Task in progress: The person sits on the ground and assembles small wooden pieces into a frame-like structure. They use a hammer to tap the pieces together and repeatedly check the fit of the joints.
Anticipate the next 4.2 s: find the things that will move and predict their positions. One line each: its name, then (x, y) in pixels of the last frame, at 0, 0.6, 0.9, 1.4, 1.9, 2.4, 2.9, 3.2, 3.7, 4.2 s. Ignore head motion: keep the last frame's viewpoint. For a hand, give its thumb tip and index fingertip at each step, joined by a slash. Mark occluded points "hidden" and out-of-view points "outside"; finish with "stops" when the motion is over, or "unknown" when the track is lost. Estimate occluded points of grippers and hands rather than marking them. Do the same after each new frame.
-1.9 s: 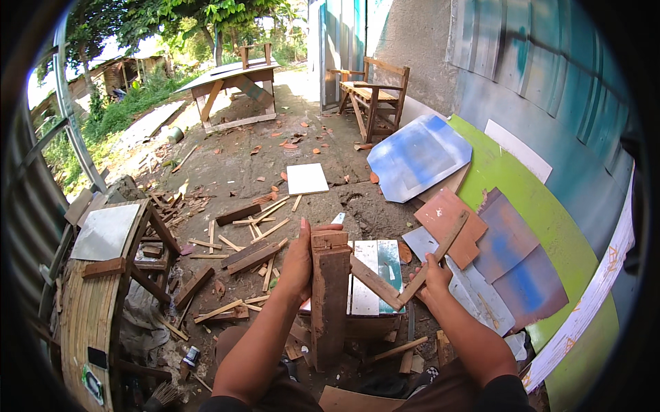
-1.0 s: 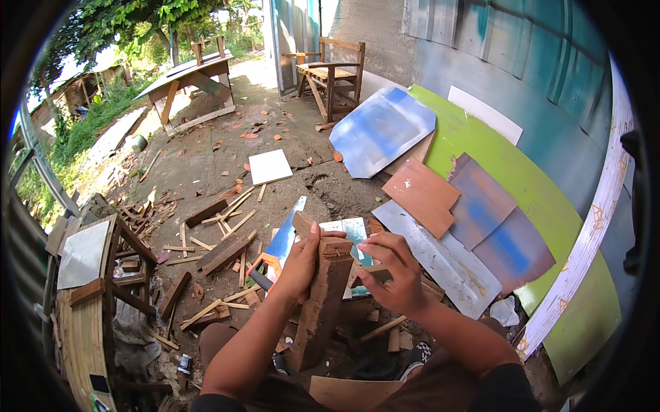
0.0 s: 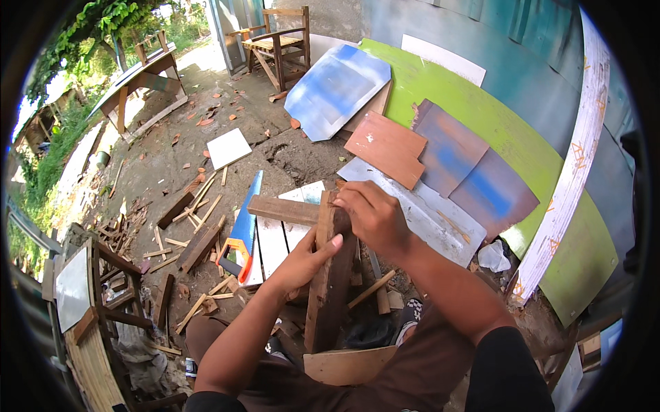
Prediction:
thick dark wooden beam: (330, 276) (292, 272) (309, 265) (312, 265) (311, 266) (309, 271) stops
claw hammer with wooden handle: (369, 291) (369, 291) (369, 291) (367, 293) (365, 314) (420, 284) (394, 266) (372, 223) (354, 227) (391, 246)
left hand: (333, 230)/(333, 227) (315, 264)/(296, 257) (323, 258)/(312, 252) (325, 256)/(317, 240) (330, 272)/(324, 239) (339, 273)/(330, 244) stops
right hand: (341, 203)/(343, 197) (392, 231)/(398, 234) (390, 279)/(394, 278) (370, 299)/(364, 290) (365, 319)/(366, 315) (425, 294)/(427, 281) (414, 282)/(408, 253) (400, 252)/(390, 220) (385, 250)/(370, 220) (404, 265)/(397, 238)

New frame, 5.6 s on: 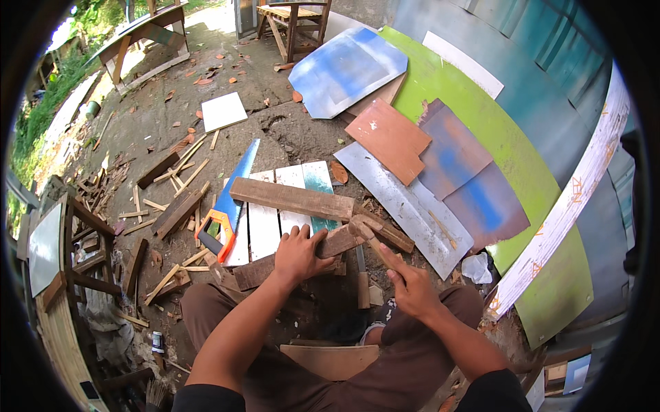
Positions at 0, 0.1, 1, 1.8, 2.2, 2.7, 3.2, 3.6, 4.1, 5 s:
thick dark wooden beam: (299, 257) (301, 257) (300, 258) (288, 277) (282, 288) (290, 350) (263, 398) (264, 408) (273, 399) (273, 399)
claw hammer with wooden handle: (378, 248) (387, 237) (404, 261) (346, 212) (332, 209) (310, 260) (290, 321) (321, 336) (326, 352) (325, 353)
left hand: (330, 259)/(324, 231) (329, 259)/(323, 231) (327, 262)/(323, 230) (313, 282)/(308, 241) (308, 298)/(290, 251) (273, 350)/(282, 328) outside outside outside outside
right hand: (392, 271)/(384, 241) (397, 263)/(390, 230) (406, 270)/(407, 265) (339, 241)/(351, 233) (320, 238)/(340, 235) (317, 277)/(331, 267) (297, 336)/(306, 330) (333, 345)/(336, 341) (339, 356)/(340, 350) (337, 357)/(340, 351)

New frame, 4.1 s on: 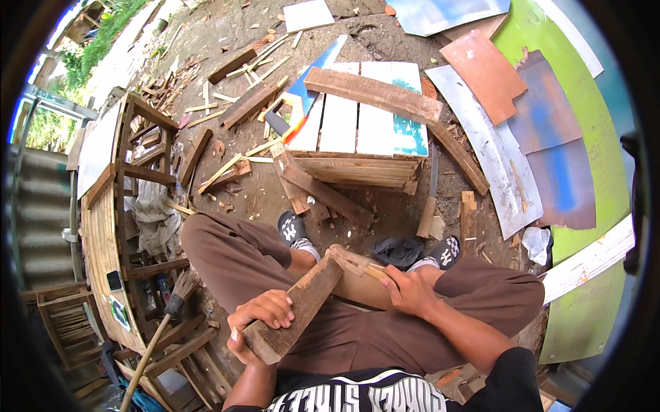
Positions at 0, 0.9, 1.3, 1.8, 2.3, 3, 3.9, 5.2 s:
thick dark wooden beam: (297, 307) (296, 307) (295, 310) (265, 299) (284, 296) (409, 138) (403, 141) (392, 151)
claw hammer with wooden handle: (371, 270) (370, 271) (376, 257) (392, 219) (427, 196) (486, 159) (495, 174) (494, 154)
left hand: (233, 333)/(278, 328) (235, 339)/(274, 335) (227, 342)/(269, 336) (151, 315)/(180, 331) (124, 299)/(159, 301) (369, 147)/(352, 115) (411, 161)/(412, 124) (422, 167)/(412, 134)
right hand: (383, 278)/(386, 273) (381, 279)/(386, 274) (387, 267)/(393, 268) (376, 236)/(389, 236) (408, 230)/(408, 226) (473, 140)/(479, 153) (489, 178)/(480, 190) (504, 169)/(503, 135)

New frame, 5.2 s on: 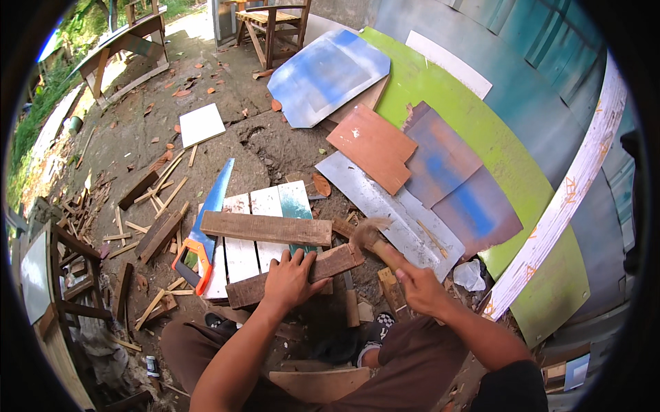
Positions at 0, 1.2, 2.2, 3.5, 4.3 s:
claw hammer with wooden handle: (390, 256) (431, 234) (404, 263) (414, 257) (476, 215)
right hand: (403, 266)/(394, 236) (444, 240)/(434, 256) (406, 278)/(404, 265) (422, 282)/(422, 272) (447, 247)/(449, 236)

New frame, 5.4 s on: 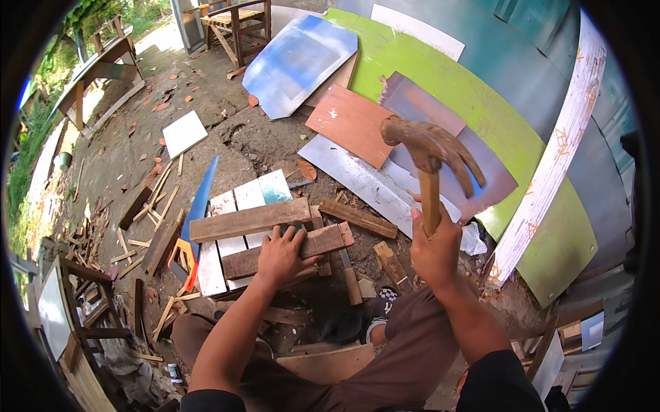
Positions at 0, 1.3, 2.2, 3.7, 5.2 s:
thick dark wooden beam: (289, 250) (312, 253) (299, 317) (343, 329) (323, 329)
claw hammer with wooden handle: (430, 191) (404, 266) (361, 362) (440, 292) (351, 299)
left hand: (316, 258)/(302, 232) (306, 215)/(319, 228) (274, 282)/(305, 294) (329, 292)/(355, 307) (321, 305)/(321, 313)
right hand: (414, 221)/(416, 206) (400, 272)/(416, 228) (346, 360)/(330, 367) (460, 250)/(427, 272) (351, 249)/(338, 270)

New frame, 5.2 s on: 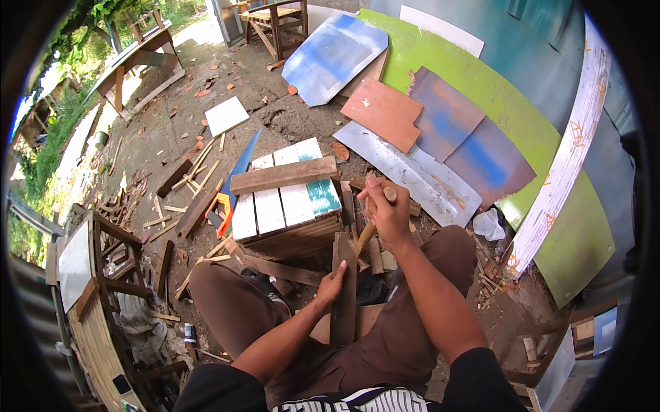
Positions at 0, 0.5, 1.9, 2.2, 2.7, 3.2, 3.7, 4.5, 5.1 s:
thick dark wooden beam: (343, 288) (343, 295) (344, 292) (341, 285) (329, 292) (327, 299) (334, 280) stops
claw hammer with wooden handle: (370, 227) (363, 237) (334, 245) (349, 270) (365, 281) (340, 281) (337, 280) (366, 296) (367, 293)
small wood chip: hidden hidden hidden hidden hidden hidden (476, 296) (472, 212) hidden
left hand: (343, 261)/(343, 275) (339, 267)/(325, 268) (346, 257)/(348, 253) (360, 271)/(364, 265) (366, 283)/(367, 271) (346, 282)/(345, 276) (345, 289)/(346, 277) (368, 296)/(371, 285) (363, 297)/(364, 283)
right hand: (371, 178)/(360, 201) (388, 172)/(373, 195) (406, 264)/(407, 266) (412, 265)/(413, 268) (497, 225)/(495, 217) (499, 291)/(499, 289) (472, 298)/(478, 292) (473, 217)/(464, 213) (334, 270)/(341, 279)

